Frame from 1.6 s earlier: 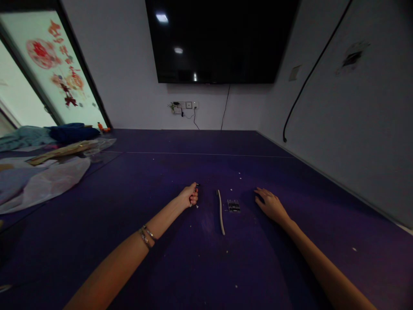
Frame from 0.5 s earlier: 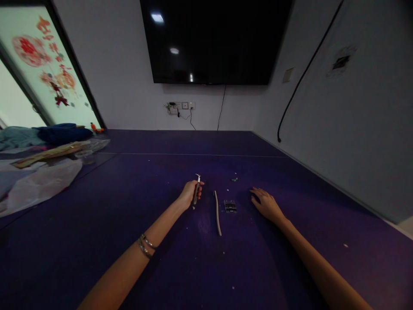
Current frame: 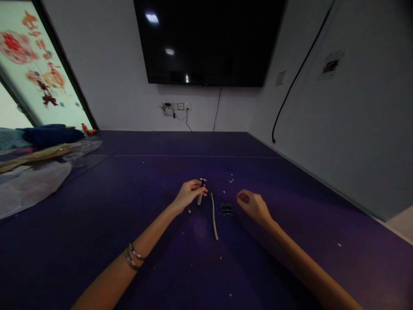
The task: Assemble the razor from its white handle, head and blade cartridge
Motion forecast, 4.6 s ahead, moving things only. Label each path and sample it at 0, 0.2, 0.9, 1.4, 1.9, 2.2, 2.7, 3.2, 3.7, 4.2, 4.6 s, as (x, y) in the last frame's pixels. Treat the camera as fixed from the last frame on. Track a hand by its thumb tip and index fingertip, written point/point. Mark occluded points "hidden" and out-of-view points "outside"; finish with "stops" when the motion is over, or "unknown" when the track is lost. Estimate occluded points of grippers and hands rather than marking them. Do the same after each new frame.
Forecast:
white razor handle: (201, 192) (201, 195) (204, 197) (207, 194) (206, 197) (207, 197) (208, 196) (208, 196) (208, 195) (206, 196) (208, 198)
white toothbrush: (214, 216) (213, 216) (232, 186) (240, 186) (232, 193) (233, 193) (235, 190) (236, 195) stops
left hand: (206, 189)/(204, 187) (206, 191)/(203, 189) (209, 196)/(207, 193) (210, 198)/(210, 196) (211, 199)/(210, 197) stops
right hand: (238, 199)/(237, 199) (214, 220)/(221, 224) (237, 192)/(235, 199) (245, 189)/(237, 183) (238, 194)/(231, 187) (238, 194)/(231, 188) (239, 194)/(232, 188) (239, 197)/(232, 191) stops

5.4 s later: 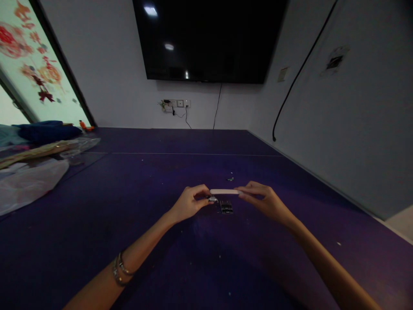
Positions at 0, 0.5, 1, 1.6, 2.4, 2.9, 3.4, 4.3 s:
white razor handle: (211, 199) (209, 196) (210, 197) (202, 198) (206, 195) (202, 193) (201, 191) (205, 194)
white toothbrush: (237, 192) (236, 196) (241, 192) (230, 192) (231, 215) (224, 221) (219, 227) (226, 225)
left hand: (212, 201)/(213, 200) (212, 200)/(213, 198) (214, 200)/(211, 198) (211, 192)/(208, 191) (213, 195)/(211, 201) (211, 192)/(209, 198) (209, 192)/(207, 197) (213, 197)/(211, 202)
right hand: (240, 196)/(233, 191) (242, 199)/(234, 192) (244, 195)/(238, 190) (234, 192)/(225, 197) (228, 208)/(224, 219) (225, 211)/(219, 222) (221, 214)/(215, 224) (226, 218)/(219, 227)

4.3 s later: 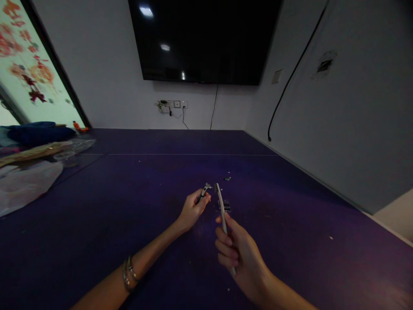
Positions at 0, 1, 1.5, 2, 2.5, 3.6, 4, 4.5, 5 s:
white razor handle: (203, 194) (203, 195) (203, 193) (204, 191) (207, 195) (212, 212) (211, 212) (208, 198) (211, 201)
white toothbrush: (224, 223) (223, 228) (227, 225) (243, 185) (236, 195) (235, 196) (234, 197) (246, 191) (246, 197)
left hand: (211, 196)/(209, 201) (211, 196)/(209, 202) (210, 194)/(206, 197) (210, 192)/(212, 194) (212, 194)/(216, 199) (214, 200)/(218, 211) (214, 199)/(217, 210) (213, 198)/(215, 205) (215, 201)/(216, 209)
right hand: (223, 216)/(217, 225) (223, 216)/(217, 226) (229, 215)/(221, 225) (242, 188)/(236, 189) (236, 195)/(236, 203) (234, 196)/(232, 200) (234, 197)/(232, 202) (243, 191)/(243, 197) (242, 198)/(242, 199)

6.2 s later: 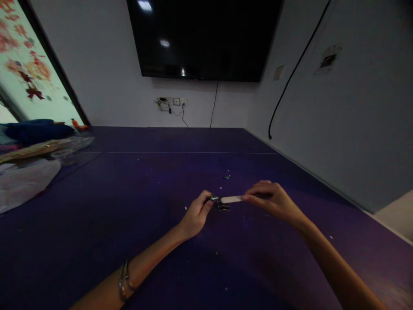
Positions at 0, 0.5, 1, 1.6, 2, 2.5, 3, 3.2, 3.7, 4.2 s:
white razor handle: (210, 201) (211, 204) (210, 205) (211, 208) (211, 210) (212, 209) (211, 205) (212, 208) (209, 194) (209, 198)
white toothbrush: (245, 198) (242, 200) (238, 198) (226, 222) (226, 224) (221, 234) (223, 237) (224, 230) (248, 184) (235, 202)
left hand: (214, 200)/(215, 206) (215, 204)/(217, 208) (214, 195)/(215, 201) (218, 200)/(217, 206) (218, 201)/(217, 207) (218, 201)/(218, 205) (218, 200)/(217, 205) (218, 200)/(218, 206) (213, 195)/(220, 194) (212, 197)/(222, 195)
right hand: (241, 198)/(241, 201) (241, 200)/(240, 202) (236, 193)/(231, 196) (222, 214)/(217, 226) (223, 216)/(217, 229) (220, 221)/(215, 236) (223, 223)/(215, 237) (223, 220)/(217, 234) (247, 189)/(244, 195) (234, 201)/(234, 207)

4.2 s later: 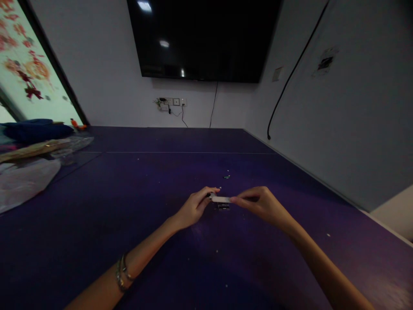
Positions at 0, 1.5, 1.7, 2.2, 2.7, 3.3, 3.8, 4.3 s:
white razor handle: (209, 197) (211, 214) stops
white toothbrush: (235, 201) (222, 187) (226, 183) (229, 185) (229, 188) (227, 187) (229, 188) (235, 178)
left hand: (212, 196)/(222, 194) (215, 197)/(216, 202) (215, 197)/(217, 201) (216, 199)/(217, 204) (216, 200)/(217, 204) (220, 202)/(218, 205) (217, 200)/(217, 204) (218, 199)/(218, 203)
right hand: (234, 200)/(234, 206) (221, 184)/(224, 191) (224, 183)/(226, 190) (228, 185)/(229, 191) (227, 185)/(229, 192) (226, 186)/(226, 191) (228, 186)/(229, 192) (234, 178)/(232, 181)

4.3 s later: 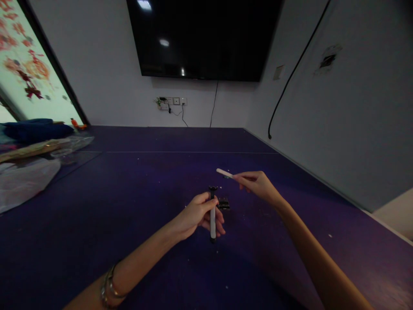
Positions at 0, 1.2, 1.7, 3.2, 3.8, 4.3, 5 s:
white razor handle: (213, 215) (201, 189) (201, 190) (200, 191) (201, 192) (206, 198) (210, 204)
white toothbrush: (236, 177) (217, 223) stops
dark blade cartridge: (223, 203) hidden hidden (224, 203) (223, 199) (217, 187) (210, 190)
left hand: (219, 199)/(218, 203) (206, 184)/(207, 184) (207, 184)/(208, 185) (206, 185)/(206, 185) (207, 187)/(207, 187) (215, 199)/(208, 195) (220, 207)/(208, 207)
right hand: (235, 178)/(233, 180) (214, 211)/(217, 214) (219, 201)/(223, 208) (226, 202)/(224, 204) (224, 196)/(222, 196) (222, 189)/(218, 186) (218, 192)/(212, 190)

